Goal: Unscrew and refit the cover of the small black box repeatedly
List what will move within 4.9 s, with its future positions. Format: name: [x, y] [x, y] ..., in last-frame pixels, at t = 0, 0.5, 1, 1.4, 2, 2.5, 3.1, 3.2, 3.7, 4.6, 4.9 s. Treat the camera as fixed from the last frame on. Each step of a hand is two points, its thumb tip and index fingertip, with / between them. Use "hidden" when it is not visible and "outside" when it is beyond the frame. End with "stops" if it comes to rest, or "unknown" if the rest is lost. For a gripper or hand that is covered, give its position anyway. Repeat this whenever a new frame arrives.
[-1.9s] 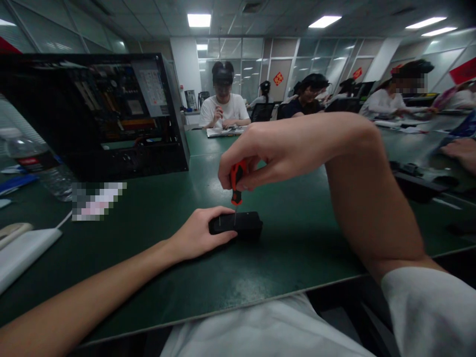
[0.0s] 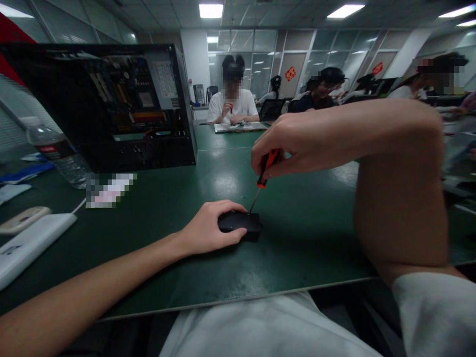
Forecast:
orange and black screwdriver: [263, 177] [262, 175] [255, 175] [253, 171] [254, 177] [275, 192] [290, 202] [286, 202] [271, 207] [275, 203] [273, 202]
left hand: [244, 231]/[248, 216] [245, 231]/[249, 216] [245, 233]/[250, 217] [245, 233]/[250, 215] [246, 233]/[250, 216] [255, 234]/[254, 214] [255, 232]/[253, 216] [255, 232]/[253, 216] [258, 242]/[252, 216] [243, 243]/[248, 215] [244, 230]/[241, 211]
right hand: [265, 175]/[262, 178] [268, 174]/[261, 179] [257, 171]/[248, 174] [253, 170]/[246, 169] [251, 179]/[246, 182] unknown

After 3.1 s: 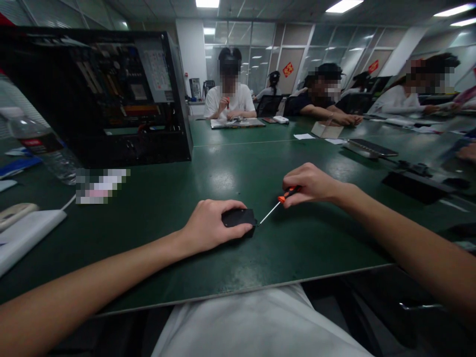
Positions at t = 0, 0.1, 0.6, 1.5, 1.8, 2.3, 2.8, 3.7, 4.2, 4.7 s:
orange and black screwdriver: [283, 197] [280, 198] [266, 203] [269, 199] [267, 198] [261, 199] [258, 201] [259, 194] stops
black box base with green circuit board: [241, 226] [241, 226] [239, 227] [237, 235] [240, 221] [238, 221] [237, 220] [234, 219] [326, 128] [340, 143]
flat black box cover: [239, 216] [239, 216] [238, 217] [235, 221] [238, 211] [236, 209] [232, 198] [216, 194] [229, 193] [240, 202]
left hand: [249, 227]/[247, 212] [249, 227]/[248, 212] [252, 237]/[247, 212] [237, 238]/[242, 211] [238, 225]/[235, 207] [237, 223]/[236, 206] [232, 206]/[232, 196] [214, 187]/[215, 187] [225, 198]/[226, 185] [239, 203]/[242, 199]
right hand: [283, 208]/[293, 196] [280, 209]/[288, 198] [266, 215]/[266, 201] [266, 209]/[269, 198] [266, 204]/[259, 197] [261, 207]/[252, 203] [259, 207]/[252, 205] [247, 225]/[235, 201] [326, 137]/[329, 124] unknown

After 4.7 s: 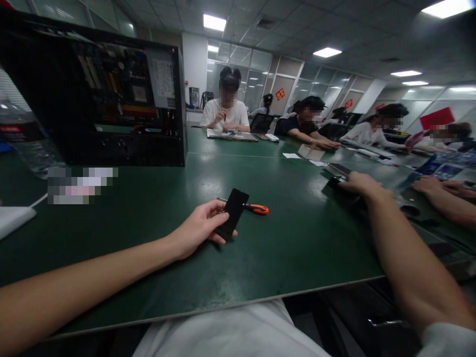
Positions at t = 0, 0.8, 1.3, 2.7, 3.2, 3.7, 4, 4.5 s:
black box base with green circuit board: [318, 161] [340, 191] stops
flat black box cover: [232, 213] [248, 204] [343, 178] [345, 179] [342, 182] [337, 186] stops
small black box: [375, 214] [375, 214] [375, 214] [375, 214] [375, 214] [370, 209] [365, 209] [237, 225]
left hand: [231, 214]/[234, 211] [235, 217]/[231, 203] [229, 213]/[231, 212] [227, 217]/[231, 219] [226, 216]/[231, 219] [225, 214]/[229, 217] [224, 214]/[229, 216] [227, 238]/[230, 207]

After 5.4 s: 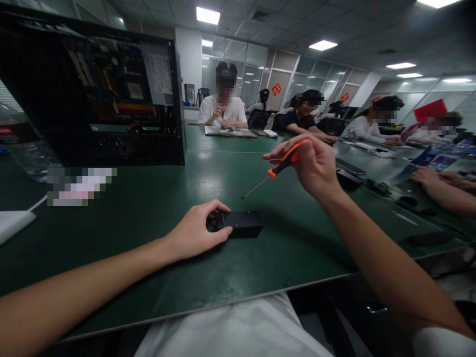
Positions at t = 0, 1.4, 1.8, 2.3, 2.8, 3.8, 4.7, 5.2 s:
orange and black screwdriver: [278, 169] [303, 176] [280, 183] [279, 184] [279, 190] [262, 192] [257, 184] [254, 180]
small black box: [238, 224] [239, 224] [239, 223] [239, 223] [240, 224] [239, 224] [239, 220] [243, 215]
left hand: [231, 229]/[231, 215] [231, 229]/[231, 216] [231, 229]/[232, 216] [231, 230]/[232, 216] [231, 229]/[232, 215] [231, 229]/[233, 215] [242, 222]/[243, 217] [247, 214]/[248, 219]
right hand: [302, 143]/[285, 152] [330, 123]/[314, 153] [286, 158]/[279, 172] [286, 156]/[280, 171] [285, 154]/[281, 172] [273, 158]/[267, 174] [259, 190]/[260, 196] [253, 176]/[241, 182]

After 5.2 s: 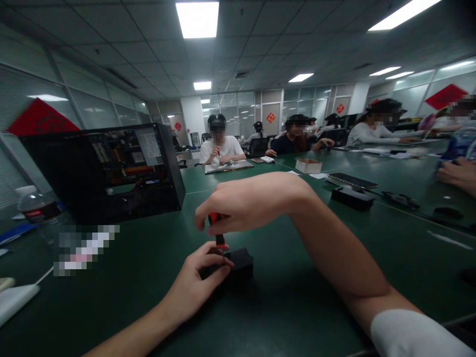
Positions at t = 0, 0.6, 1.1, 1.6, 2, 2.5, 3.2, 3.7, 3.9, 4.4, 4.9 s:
orange and black screwdriver: [219, 233] [216, 237] [212, 237] [216, 233] [218, 233] [231, 229] [232, 223] [224, 232] [224, 233] [227, 230] [240, 234]
small black box: [233, 265] [233, 268] [233, 268] [233, 269] [234, 269] [236, 268] [232, 273] [233, 282] [233, 284] [229, 288] [232, 281]
left hand: [230, 266]/[233, 272] [230, 263]/[237, 264] [231, 264]/[234, 270] [229, 257]/[235, 264] [232, 258]/[234, 264] [241, 276]/[240, 255] [234, 280]/[237, 259] [235, 256]/[243, 262] [236, 258]/[239, 262] [236, 261]/[236, 264] [251, 298]/[245, 274]
right hand: [211, 232]/[206, 238] [220, 238]/[214, 248] [214, 245]/[203, 241] [214, 249]/[210, 237] [218, 238]/[218, 237] [226, 232]/[229, 224] [229, 227]/[226, 224] [219, 250]/[214, 235] [207, 240]/[217, 222] [219, 255]/[219, 229] [238, 240]/[247, 232]

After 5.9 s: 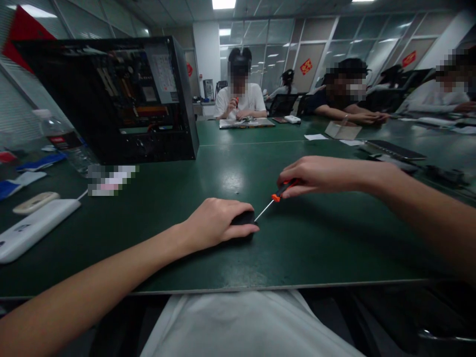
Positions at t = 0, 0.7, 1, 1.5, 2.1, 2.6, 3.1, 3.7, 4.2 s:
orange and black screwdriver: hidden [271, 201] [270, 202] [267, 204] [263, 200] [266, 200] [270, 193] [265, 196] [258, 202]
small black box: [242, 219] [231, 217] [236, 214] stops
left hand: [257, 232]/[254, 215] [232, 225]/[233, 209] [237, 219]/[237, 204] [243, 226]/[243, 206] [243, 221]/[244, 205] stops

